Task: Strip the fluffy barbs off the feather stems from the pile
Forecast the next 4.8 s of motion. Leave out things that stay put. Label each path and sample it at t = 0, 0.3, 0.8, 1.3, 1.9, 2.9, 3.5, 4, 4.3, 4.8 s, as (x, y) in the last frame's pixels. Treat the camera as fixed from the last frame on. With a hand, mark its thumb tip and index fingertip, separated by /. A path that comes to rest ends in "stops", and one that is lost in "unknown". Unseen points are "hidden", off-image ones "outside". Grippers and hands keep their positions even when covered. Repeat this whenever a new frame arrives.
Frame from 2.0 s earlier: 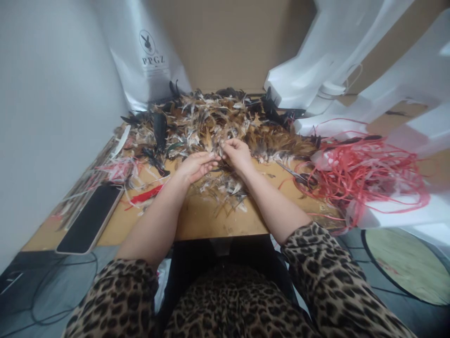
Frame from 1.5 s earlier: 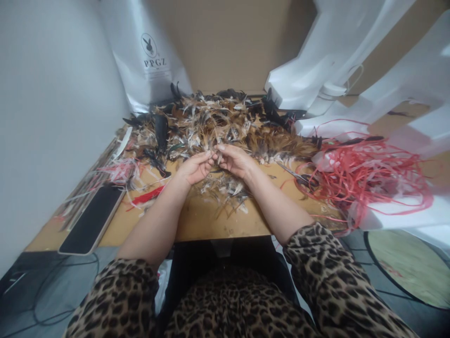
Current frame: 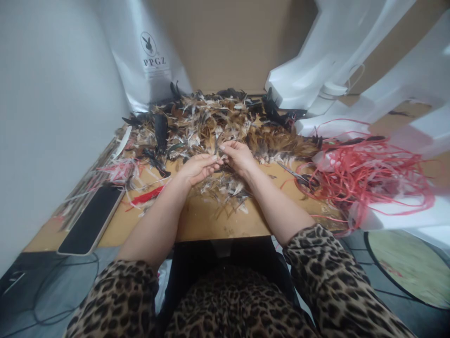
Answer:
bunch of brown feathers: (210, 146) (207, 140) (208, 143) (210, 144) (208, 143) (199, 135) (205, 139) (207, 143) (201, 137) (208, 141)
left hand: (217, 159)/(219, 160) (214, 153)/(215, 154) (216, 156)/(217, 157) (218, 158)/(218, 161) (217, 156)/(215, 160) (206, 147)/(207, 149) (214, 154)/(213, 158) (213, 154)/(212, 159) (209, 149)/(209, 152) (217, 155)/(216, 158)
right hand: (220, 145)/(223, 146) (218, 146)/(221, 152) (218, 148)/(224, 153) (217, 150)/(223, 155) (216, 151)/(219, 153) (218, 153)/(219, 154) (218, 158)/(218, 158) (224, 147)/(224, 145) (219, 147)/(220, 149) (216, 150)/(219, 151)

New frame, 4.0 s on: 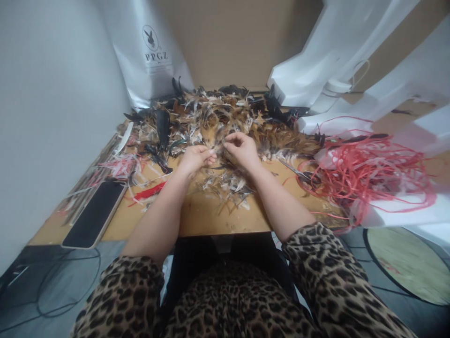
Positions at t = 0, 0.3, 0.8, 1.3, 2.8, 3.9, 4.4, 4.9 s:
bunch of brown feathers: (210, 139) (204, 133) (211, 137) (200, 131) (207, 133) (210, 138) (204, 130) (204, 130)
left hand: (216, 151)/(214, 155) (212, 145)/(211, 149) (220, 152)/(219, 154) (209, 143)/(208, 147) (217, 147)/(217, 150) (219, 151)/(218, 156) (208, 142)/(209, 144) (209, 144)/(210, 146)
right hand: (227, 144)/(227, 142) (222, 143)/(223, 146) (219, 146)/(222, 148) (228, 147)/(228, 149) (220, 142)/(221, 148) (221, 143)/(222, 146) (225, 152)/(226, 153) (221, 151)/(223, 150)

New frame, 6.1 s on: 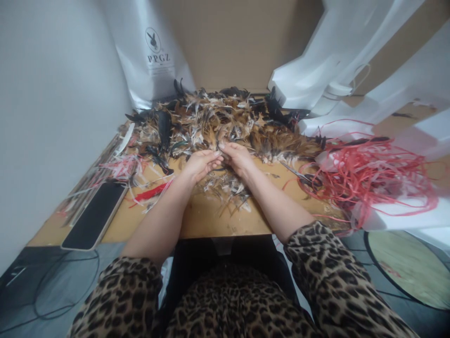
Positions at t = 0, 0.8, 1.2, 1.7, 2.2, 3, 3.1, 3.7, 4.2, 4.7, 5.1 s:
bunch of brown feathers: (211, 139) (211, 137) (208, 132) (210, 135) (210, 137) (204, 128) (203, 128) (198, 125) (202, 128) (205, 130) (210, 136)
left hand: (220, 154)/(221, 156) (216, 153)/(217, 151) (212, 149)/(213, 148) (216, 150)/(217, 150) (217, 150)/(220, 152) (209, 147)/(207, 148) (207, 146)/(205, 149) (205, 145)/(203, 145) (206, 145)/(207, 143) (207, 145)/(208, 144) (215, 153)/(218, 152)
right hand: (220, 145)/(223, 149) (226, 146)/(225, 145) (227, 144)/(226, 142) (220, 146)/(224, 150) (219, 145)/(224, 149) (227, 140)/(228, 142) (225, 142)/(226, 143) (223, 154)/(224, 156) (233, 158)/(234, 161) (229, 149)/(231, 151) (232, 140)/(234, 140)

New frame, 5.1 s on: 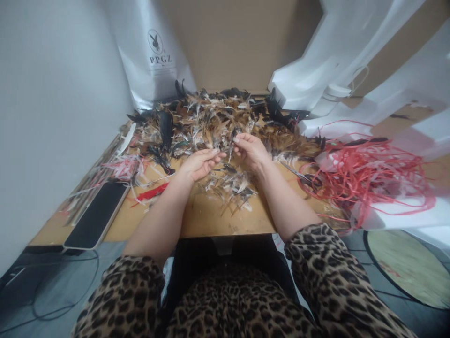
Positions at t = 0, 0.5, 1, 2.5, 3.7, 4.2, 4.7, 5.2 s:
slender dark feather: (231, 149) (228, 146) (219, 145) hidden hidden hidden hidden hidden
small fluffy brown feather: hidden hidden hidden hidden (234, 149) (227, 147) stops
left hand: (217, 153)/(219, 152) (220, 156)/(222, 154) (221, 152)/(223, 153) (224, 154)/(223, 158) (210, 144)/(210, 147) (218, 150)/(220, 153) stops
right hand: (234, 140)/(236, 140) (230, 139)/(233, 141) (223, 147)/(224, 150) (221, 149)/(224, 149) (236, 152)/(234, 153) (228, 144)/(230, 146) (224, 147)/(224, 148) (227, 143)/(230, 147)

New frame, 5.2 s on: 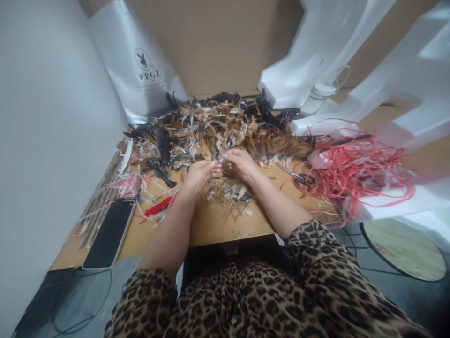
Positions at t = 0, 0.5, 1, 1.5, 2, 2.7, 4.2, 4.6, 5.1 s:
dark feather with pale fluff: hidden hidden hidden hidden (229, 153) (220, 157) stops
left hand: (216, 163)/(218, 164) (220, 164)/(220, 167) (220, 168)/(220, 169) (207, 159)/(209, 159) (208, 159)/(210, 160) (210, 160)/(211, 161) (212, 158)/(214, 158) (214, 160)/(215, 160) (217, 163)/(217, 166)
right hand: (223, 156)/(226, 158) (219, 157)/(222, 160) (221, 161)/(222, 160) (230, 166)/(228, 165) (232, 158)/(228, 157) (222, 156)/(225, 156) (219, 156)/(222, 159) stops

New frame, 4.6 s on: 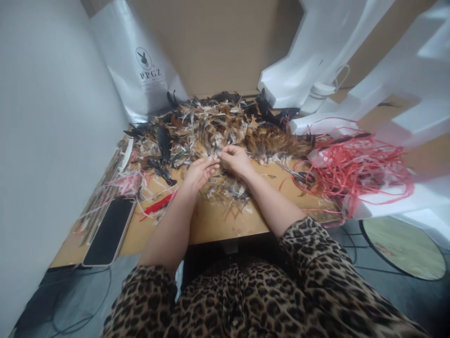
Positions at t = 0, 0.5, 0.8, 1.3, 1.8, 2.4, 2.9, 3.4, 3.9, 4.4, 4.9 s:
bunch of brown feathers: (209, 146) (210, 148) (206, 146) (200, 141) (204, 144) (208, 146) (208, 148) (200, 143) stops
left hand: (214, 158)/(215, 158) (217, 160)/(217, 163) (215, 159)/(214, 162) (205, 153)/(206, 155) (210, 157)/(212, 158) (215, 162)/(217, 162) (216, 160)/(217, 162) (209, 155)/(209, 157) stops
right hand: (218, 153)/(221, 156) (217, 155)/(220, 158) (219, 152)/(220, 155) (225, 163)/(226, 165) (225, 150)/(228, 151) (226, 149)/(230, 151) (222, 151)/(225, 153) (221, 163)/(229, 169) (224, 172)/(222, 174) (216, 182)/(215, 182) (222, 179)/(222, 179)

